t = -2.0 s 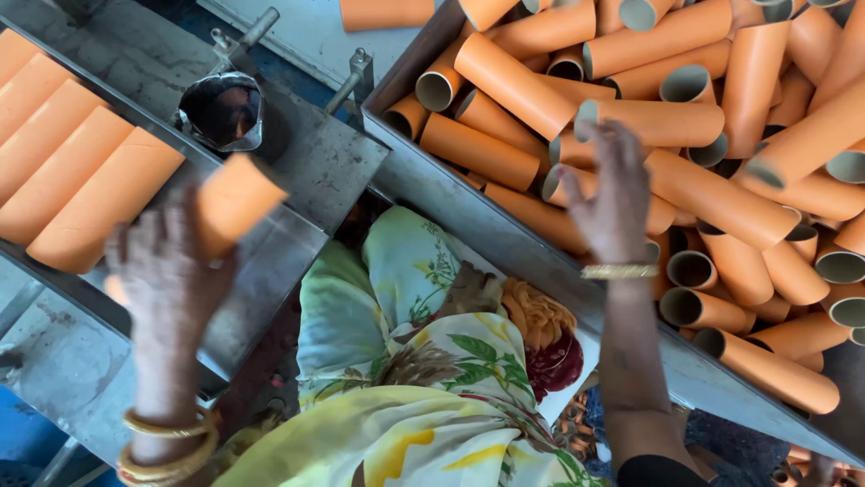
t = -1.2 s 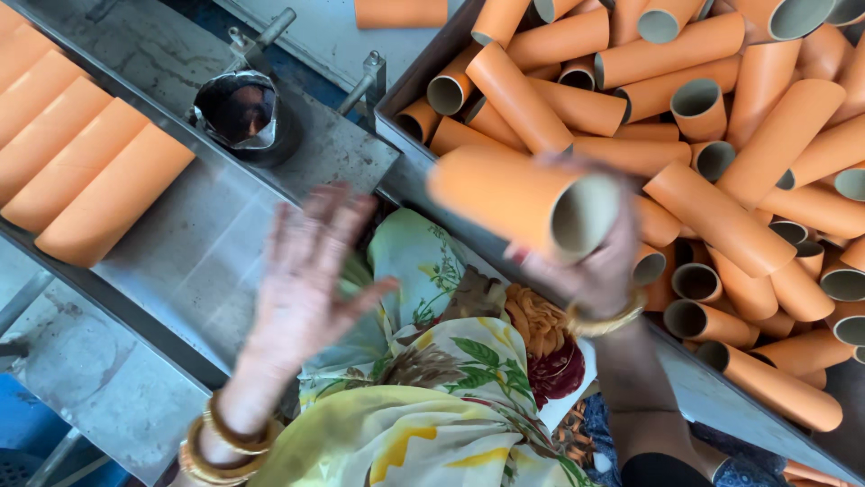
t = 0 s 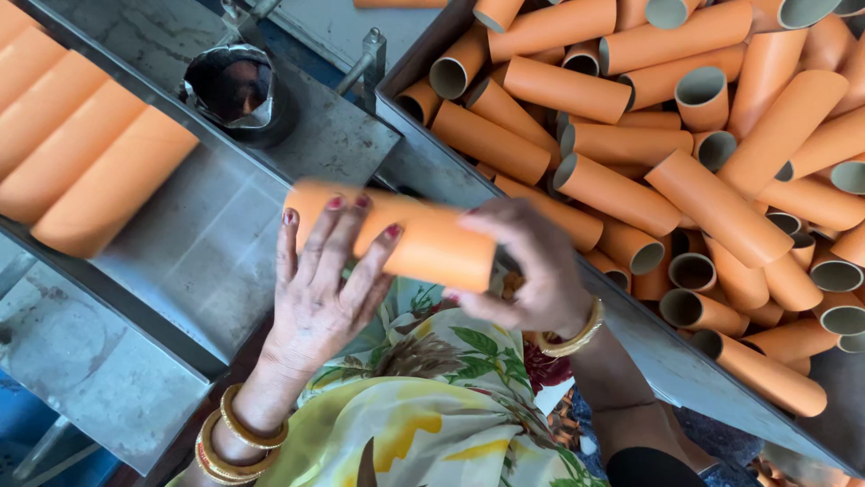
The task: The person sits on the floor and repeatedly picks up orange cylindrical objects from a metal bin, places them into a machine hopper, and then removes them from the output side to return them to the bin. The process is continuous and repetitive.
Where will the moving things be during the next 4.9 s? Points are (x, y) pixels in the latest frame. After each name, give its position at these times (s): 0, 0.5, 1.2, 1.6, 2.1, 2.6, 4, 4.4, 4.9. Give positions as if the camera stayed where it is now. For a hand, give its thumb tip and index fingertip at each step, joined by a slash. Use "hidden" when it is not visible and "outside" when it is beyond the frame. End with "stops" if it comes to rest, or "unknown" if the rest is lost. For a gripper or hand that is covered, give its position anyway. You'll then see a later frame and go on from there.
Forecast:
orange cardboard tube: (392, 237) (155, 210) (178, 184) (178, 184) (178, 184) (178, 184) hidden hidden hidden
orange cardboard tube: (618, 195) (619, 197) (453, 268) (173, 217) (124, 199) stops
orange cardboard tube: (719, 207) (719, 207) (719, 207) (673, 223) (633, 184) (282, 210) (97, 189) stops
pair of orange cardboard tubes: hidden hidden hidden hidden hidden hidden (193, 246) (183, 228) (170, 216)
left hand: (385, 275)/(385, 218) (184, 243)/(125, 189) (396, 306)/(409, 230) (187, 264)/(136, 213) (359, 273)/(350, 217) (278, 256)/(236, 193) (260, 285)/(166, 208) (238, 268)/(170, 209) (243, 257)/(184, 205)
right hand: (462, 280)/(474, 209) (576, 197)/(578, 172) (542, 298)/(559, 268) (677, 242)/(714, 222) (627, 234)/(674, 194) (551, 176)/(563, 137) (255, 185)/(246, 174) (429, 112)/(432, 84) (595, 87)/(605, 62)

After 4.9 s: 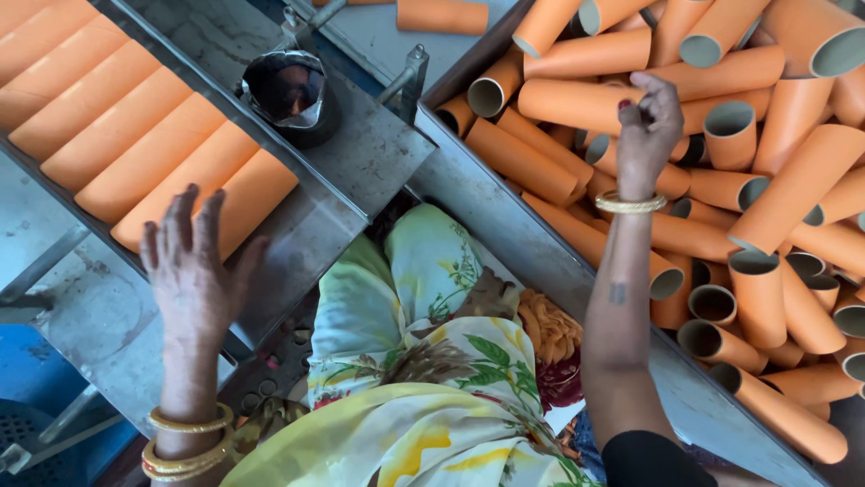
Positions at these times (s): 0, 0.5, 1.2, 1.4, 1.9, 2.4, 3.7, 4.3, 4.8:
pair of orange cardboard tubes: (210, 198) (131, 165) (131, 165) (131, 165) (131, 165) (131, 165) hidden hidden hidden
orange cardboard tube: (581, 106) (351, 227) (234, 201) (233, 201) (167, 180) (167, 180) (167, 180) hidden hidden
pair of orange cardboard tubes: (531, 152) (531, 152) (524, 144) (535, 134) (442, 187) (241, 236) (240, 202) (175, 178) (175, 178)
pair of orange cardboard tubes: hidden hidden hidden hidden hidden hidden (529, 72) (300, 256) (255, 247)
left hand: (269, 243)/(220, 188) (340, 273)/(319, 196) (247, 238)/(203, 194) (244, 233)/(199, 191) (222, 231)/(176, 196) (299, 286)/(236, 205) (263, 251)/(213, 202) (264, 273)/(211, 213) (324, 301)/(257, 215)
right hand: (623, 106)/(635, 82) (500, 212)/(499, 172) (570, 166)/(565, 143) (590, 140)/(579, 122) (513, 182)/(521, 175) (315, 197)/(295, 195) (562, 101)/(553, 76) (398, 225)/(389, 199) (347, 202)/(340, 181)

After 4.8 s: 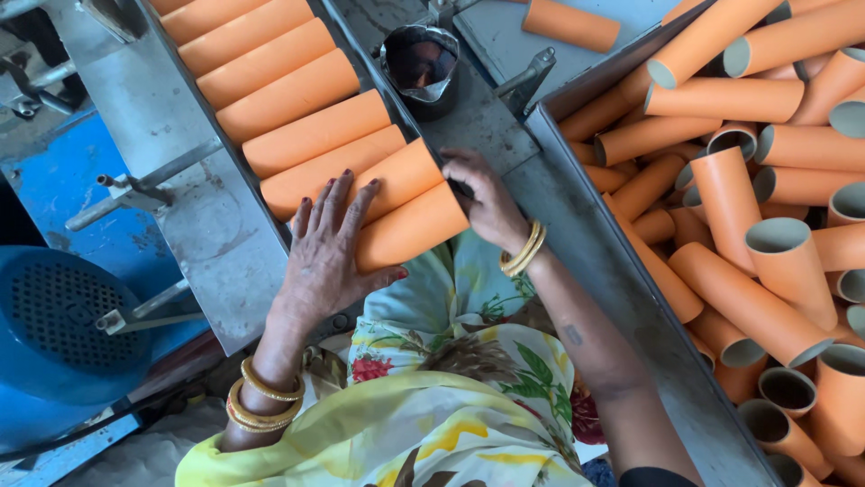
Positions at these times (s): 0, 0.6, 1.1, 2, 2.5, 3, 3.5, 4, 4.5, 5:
pair of orange cardboard tubes: (391, 208) (368, 178) (405, 182) (444, 140) (444, 140) (444, 140) (444, 140) hidden hidden hidden
orange cardboard tube: hidden hidden hidden (864, 287) (601, 275) (397, 181) (428, 168) stops
orange cardboard tube: hidden hidden hidden hidden (857, 338) (787, 318) (810, 326) (535, 304) (360, 206) (370, 178)
orange cardboard tube: hidden hidden hidden hidden hidden hidden hidden outside (790, 348) (778, 307)
left hand: (404, 276)/(373, 181) (374, 236)/(351, 175) (378, 235)/(356, 169) (412, 251)/(398, 186) (488, 303)/(513, 226) (352, 220)/(333, 165) (402, 237)/(380, 160) (458, 326)/(482, 254) (326, 245)/(311, 202) (467, 306)/(472, 246)
right hand: (443, 192)/(444, 171) (531, 195)/(532, 165) (741, 254)/(771, 226) outside (624, 323)/(641, 309) (745, 313)/(833, 291) (722, 335)/(837, 322) (575, 358)/(625, 289) (750, 391)/(818, 385) (743, 403)/(829, 383)

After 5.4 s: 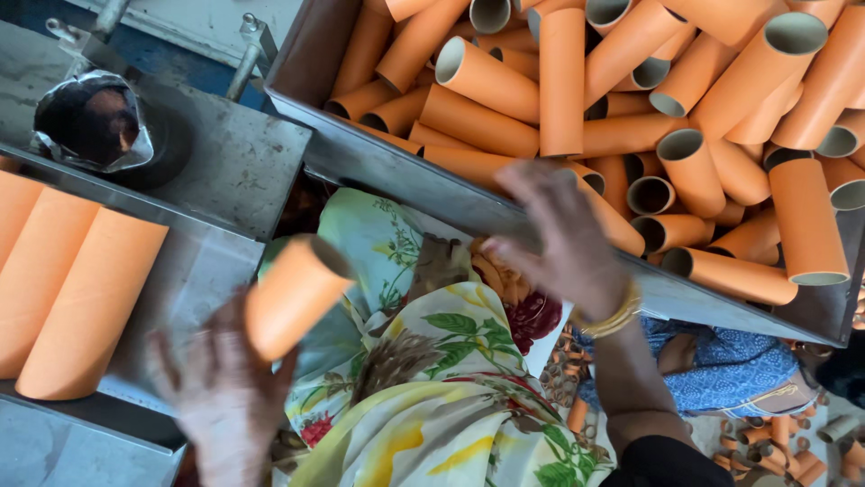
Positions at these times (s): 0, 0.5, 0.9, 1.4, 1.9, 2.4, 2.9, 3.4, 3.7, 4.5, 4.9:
orange cardboard tube: (297, 298) (155, 311) (82, 300) (82, 300) (82, 300) (82, 300) (82, 300) hidden hidden hidden hidden
orange cardboard tube: (604, 216) (600, 191) (508, 236) (239, 305) (159, 301) (49, 294) stops
orange cardboard tube: hidden hidden hidden hidden (575, 181) (566, 144) (164, 272) (127, 293) (113, 285) (105, 282) (14, 282)
pair of orange cardboard tubes: hidden hidden hidden hidden hidden hidden hidden hidden hidden (451, 57) (124, 237)
left hand: (295, 338)/(238, 293) (176, 356)/(112, 344) (327, 347)/(257, 295) (263, 348)/(186, 300) (177, 347)/(101, 322) (245, 317)/(147, 270) (209, 294)/(115, 227) (168, 313)/(67, 272) (158, 305)/(56, 275) (141, 308)/(37, 291) (45, 324)/outside
right hand: (489, 252)/(506, 180) (582, 204)/(612, 156) (524, 286)/(583, 202) (515, 203)/(537, 152) (568, 196)/(591, 158) (593, 174)/(652, 106) (341, 105)/(322, 46) (434, 68)/(416, 52) (443, 69)/(429, 62) (518, 14)/outside (259, 121)/(231, 103)

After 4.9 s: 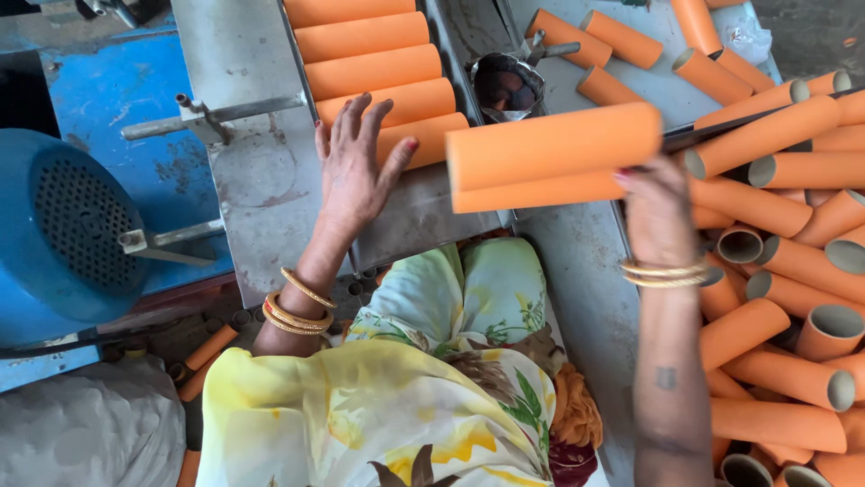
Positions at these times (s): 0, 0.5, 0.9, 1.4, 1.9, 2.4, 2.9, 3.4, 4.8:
pair of orange cardboard tubes: (554, 160) (423, 153) (413, 157) (420, 155) (391, 140) (388, 130) (378, 91) stops
orange cardboard tube: hidden hidden hidden (742, 200) (742, 200) (726, 202) (754, 241) (426, 170) (389, 93)
left hand: (411, 145)/(384, 105) (444, 192)/(415, 110) (435, 201)/(423, 133) (437, 199)/(436, 143) (421, 189)/(417, 143) (417, 181)/(408, 147) (505, 271)/(521, 187) (439, 205)/(455, 135) (428, 160)/(411, 115)
right hand: (628, 176)/(629, 156) (475, 139)/(463, 128) (505, 172)/(526, 125) (718, 254)/(757, 229) (738, 252)/(787, 212) (721, 244)/(739, 207) (688, 273)/(697, 267) (790, 331)/(815, 281) (788, 279)/(805, 267)

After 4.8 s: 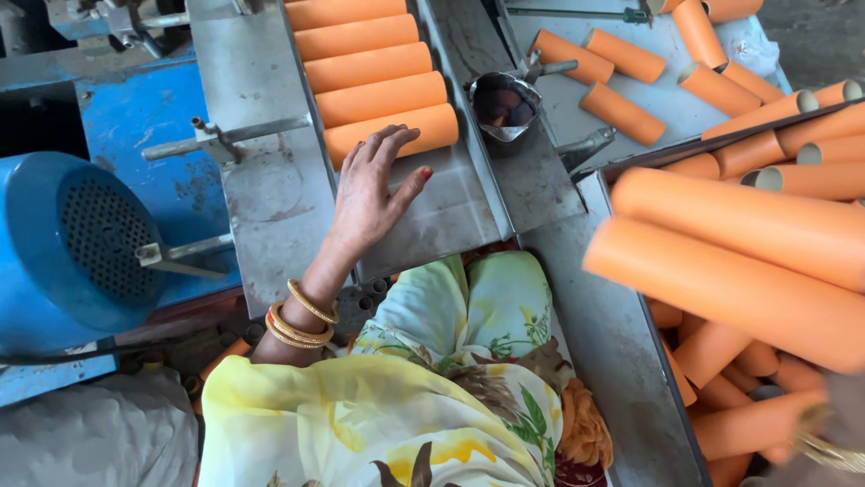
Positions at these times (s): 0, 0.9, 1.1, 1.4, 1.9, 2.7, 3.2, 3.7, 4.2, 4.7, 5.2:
pair of orange cardboard tubes: (737, 264) (417, 169) (413, 155) (407, 148) (411, 151) (403, 108) (403, 108) (403, 108) hidden hidden hidden
orange cardboard tube: hidden hidden hidden hidden hidden (533, 256) (399, 159) (401, 158) (409, 155) (392, 128) (392, 128)
orange cardboard tube: hidden hidden hidden hidden hidden hidden (777, 230) (748, 229) (791, 227) (622, 206) (584, 202)
orange cardboard tube: hidden hidden hidden hidden hidden hidden (714, 330) (714, 330) (721, 328) (514, 221) (424, 168)
left hand: (428, 172)/(412, 131) (425, 216)/(412, 146) (418, 205)/(408, 146) (416, 197)/(406, 143) (417, 198)/(404, 147) (504, 287)/(553, 226) (398, 192)/(404, 135) (411, 189)/(403, 135) (427, 186)/(418, 134) (510, 256)/(540, 189) (414, 204)/(413, 139)
right hand: (798, 287)/(815, 274) (499, 148)/(496, 124) (571, 166)/(575, 141) (698, 224)/(715, 202) (724, 266)/(745, 242) (582, 312)/(612, 253) (760, 285)/(832, 274) (727, 265)/(786, 254) (767, 272)/(825, 250) (590, 283)/(598, 258) (609, 234)/(606, 213)

